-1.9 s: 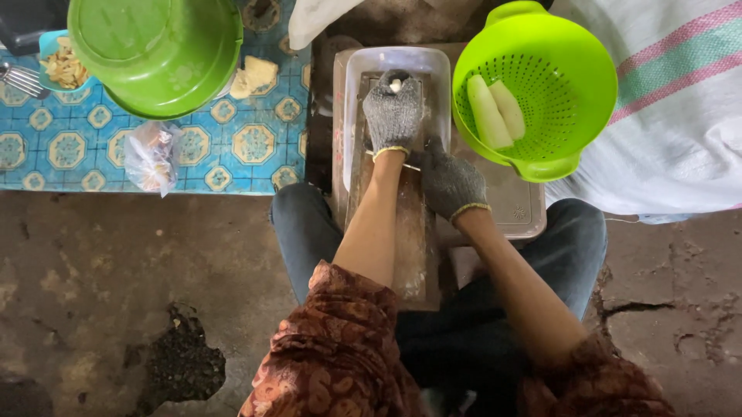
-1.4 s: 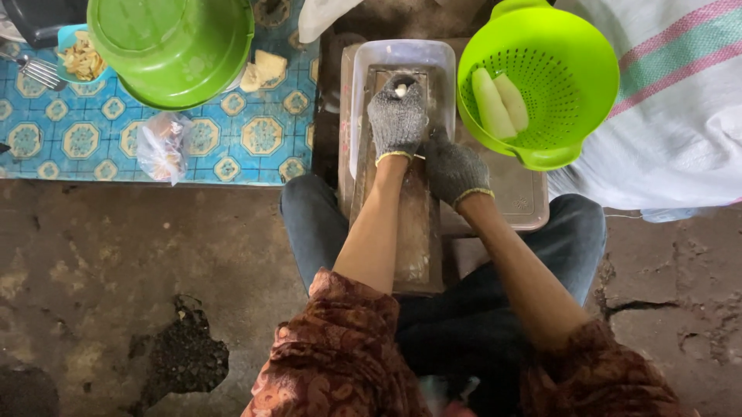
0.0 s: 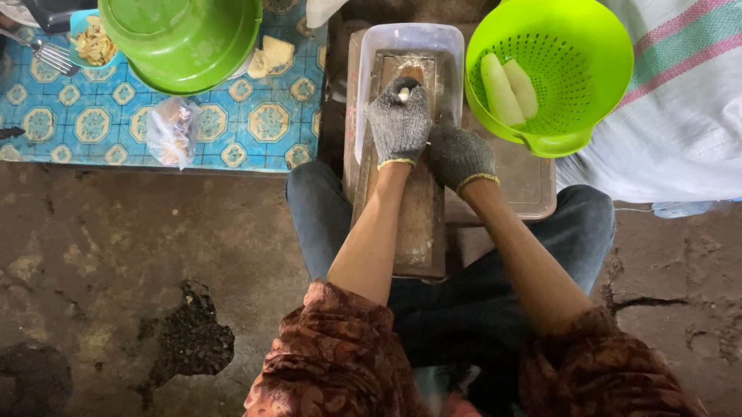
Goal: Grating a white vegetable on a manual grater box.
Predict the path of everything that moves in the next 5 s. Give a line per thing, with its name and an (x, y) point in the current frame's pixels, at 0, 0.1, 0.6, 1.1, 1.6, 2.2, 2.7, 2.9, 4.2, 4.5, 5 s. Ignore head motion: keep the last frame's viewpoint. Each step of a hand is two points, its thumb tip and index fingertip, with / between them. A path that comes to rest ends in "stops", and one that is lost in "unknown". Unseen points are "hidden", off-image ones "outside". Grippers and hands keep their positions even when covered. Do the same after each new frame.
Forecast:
peeled white vegetable piece: (403, 95) (403, 94) (402, 86) (404, 72) (404, 58) (398, 1) outside outside (408, 69) (412, 87) (424, 124)
left hand: (418, 90)/(423, 88) (419, 89)/(423, 87) (417, 77)/(420, 77) (418, 70)/(422, 65) (418, 53)/(423, 57) outside/(413, 6) outside outside (435, 66)/(435, 57) (436, 76)/(436, 74) (422, 78)/(425, 99)
right hand: (429, 132)/(443, 118) (428, 129)/(439, 129) (436, 140)/(445, 115) (427, 139)/(431, 137) (432, 129)/(444, 116) (435, 113)/(445, 99) (435, 108)/(447, 91) (436, 109)/(446, 93) (437, 136)/(440, 128) (433, 129)/(445, 117) (426, 121)/(440, 105)

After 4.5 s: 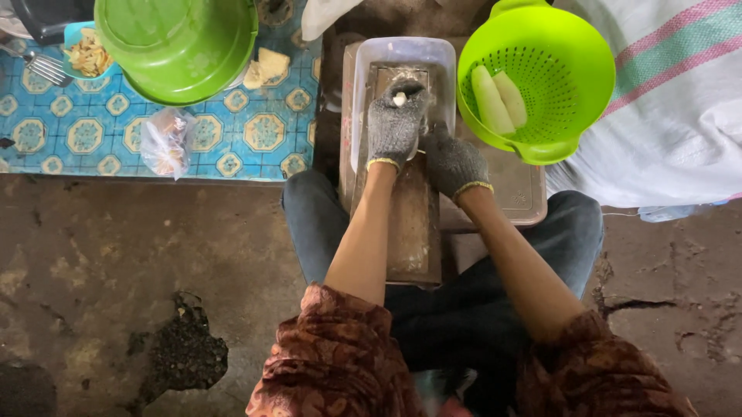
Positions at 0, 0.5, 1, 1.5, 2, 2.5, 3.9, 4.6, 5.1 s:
peeled white vegetable piece: (400, 100) (412, 135) (409, 138) (413, 146) (414, 116) (415, 118) (400, 36) hidden hidden
left hand: (423, 89)/(423, 88) (409, 91)/(412, 111) (409, 88)/(412, 83) (424, 97)/(408, 112) (452, 110)/(436, 117) (443, 106)/(436, 114) (416, 25)/(416, 31) outside/(418, 24) (422, 19)/(424, 35)
right hand: (421, 140)/(432, 128) (414, 132)/(428, 117) (425, 155)/(422, 148) (428, 156)/(426, 143) (426, 147)/(436, 141) (425, 149)/(434, 146) (422, 123)/(427, 117) (424, 121)/(435, 100) (426, 122)/(437, 109)

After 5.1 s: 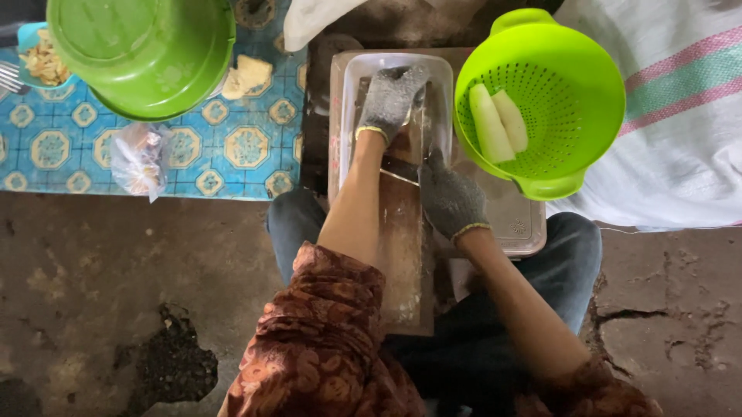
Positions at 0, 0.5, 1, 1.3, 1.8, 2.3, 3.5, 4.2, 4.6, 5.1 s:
left hand: (423, 71)/(425, 87) (424, 98)/(425, 117) (428, 133)/(424, 157) (422, 152)/(423, 176) (420, 160)/(419, 184) (420, 155)/(420, 182) (410, 84)/(412, 101) (408, 33)/(404, 65) (409, 34)/(410, 62) (410, 61)/(414, 82)
right hand: (427, 174)/(438, 156) (428, 176)/(436, 165) (423, 180)/(435, 165) (421, 192)/(434, 175) (431, 196)/(428, 166) (432, 191)/(439, 161) (416, 167)/(421, 157) (410, 168)/(422, 144) (419, 176)/(430, 135) (419, 175)/(425, 157)

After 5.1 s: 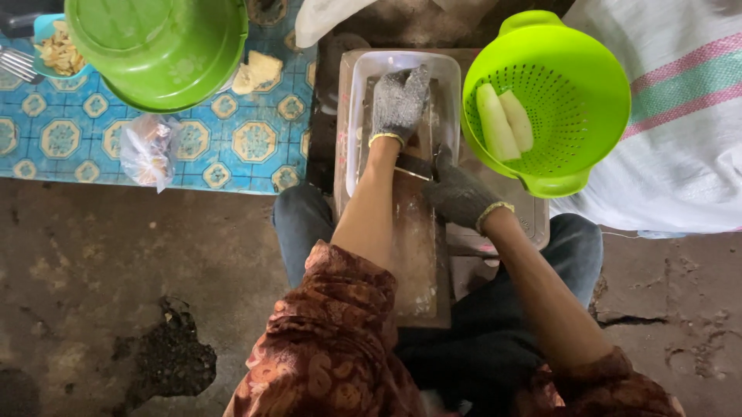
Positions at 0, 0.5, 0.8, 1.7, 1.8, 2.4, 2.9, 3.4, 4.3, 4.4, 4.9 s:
left hand: (422, 71)/(425, 92) (423, 109)/(421, 122) (429, 122)/(429, 143) (425, 113)/(428, 127) (424, 112)/(427, 130) (428, 114)/(430, 124) (422, 114)/(426, 129) (424, 123)/(409, 104) (427, 147)/(428, 170) stops
right hand: (428, 186)/(435, 168) (419, 201)/(427, 203) (420, 202)/(437, 187) (426, 184)/(453, 155) (423, 184)/(441, 166) (427, 191)/(435, 176) (431, 190)/(438, 167) (426, 194)/(433, 170) (425, 195)/(434, 170) (432, 195)/(435, 179) (417, 205)/(440, 170)

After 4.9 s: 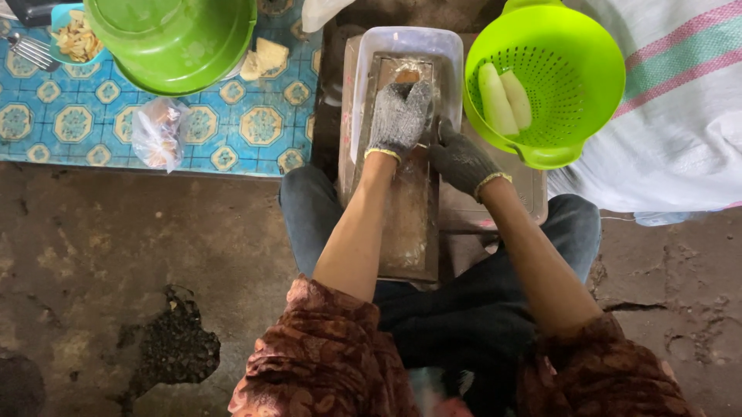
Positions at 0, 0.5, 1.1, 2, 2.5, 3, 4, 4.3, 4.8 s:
left hand: (428, 86)/(429, 116) (422, 88)/(426, 114) (428, 91)/(430, 119) (428, 106)/(441, 115) (429, 99)/(434, 114) (424, 102)/(429, 119) (435, 61)/(435, 81) (431, 36)/(431, 53) outside/(420, 10)
right hand: (417, 149)/(439, 121) (436, 150)/(438, 127) (428, 154)/(433, 130) (427, 146)/(437, 149) (425, 148)/(439, 127) (430, 151)/(436, 118) (432, 134)/(436, 114) (426, 119)/(438, 98) (430, 118)/(442, 82)

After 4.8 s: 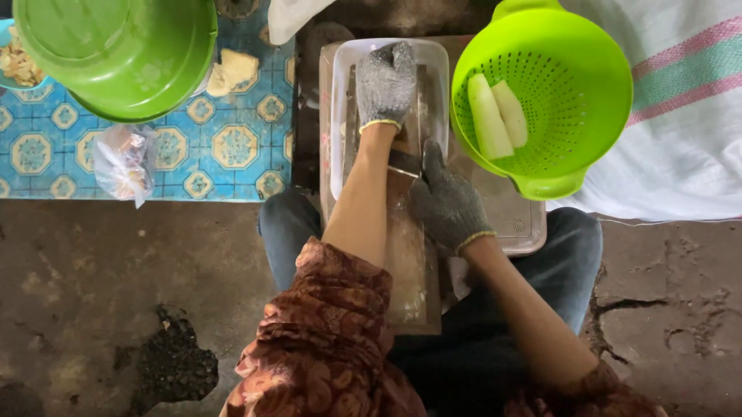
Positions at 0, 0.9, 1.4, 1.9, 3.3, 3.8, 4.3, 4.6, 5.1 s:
left hand: (403, 49)/(406, 64) (407, 38)/(412, 70) (412, 79)/(417, 106) (416, 117)/(422, 139) (420, 161)/(423, 177) (422, 138)/(421, 144) (409, 107)/(414, 112) (405, 78)/(406, 88) (402, 39)/(404, 65)
right hand: (420, 188)/(432, 144) (423, 185)/(436, 141) (426, 188)/(430, 149) (425, 193)/(431, 158) (418, 207)/(412, 184) (419, 197)/(412, 175) (419, 175)/(422, 148) (413, 172)/(422, 133) (419, 179)/(429, 139)

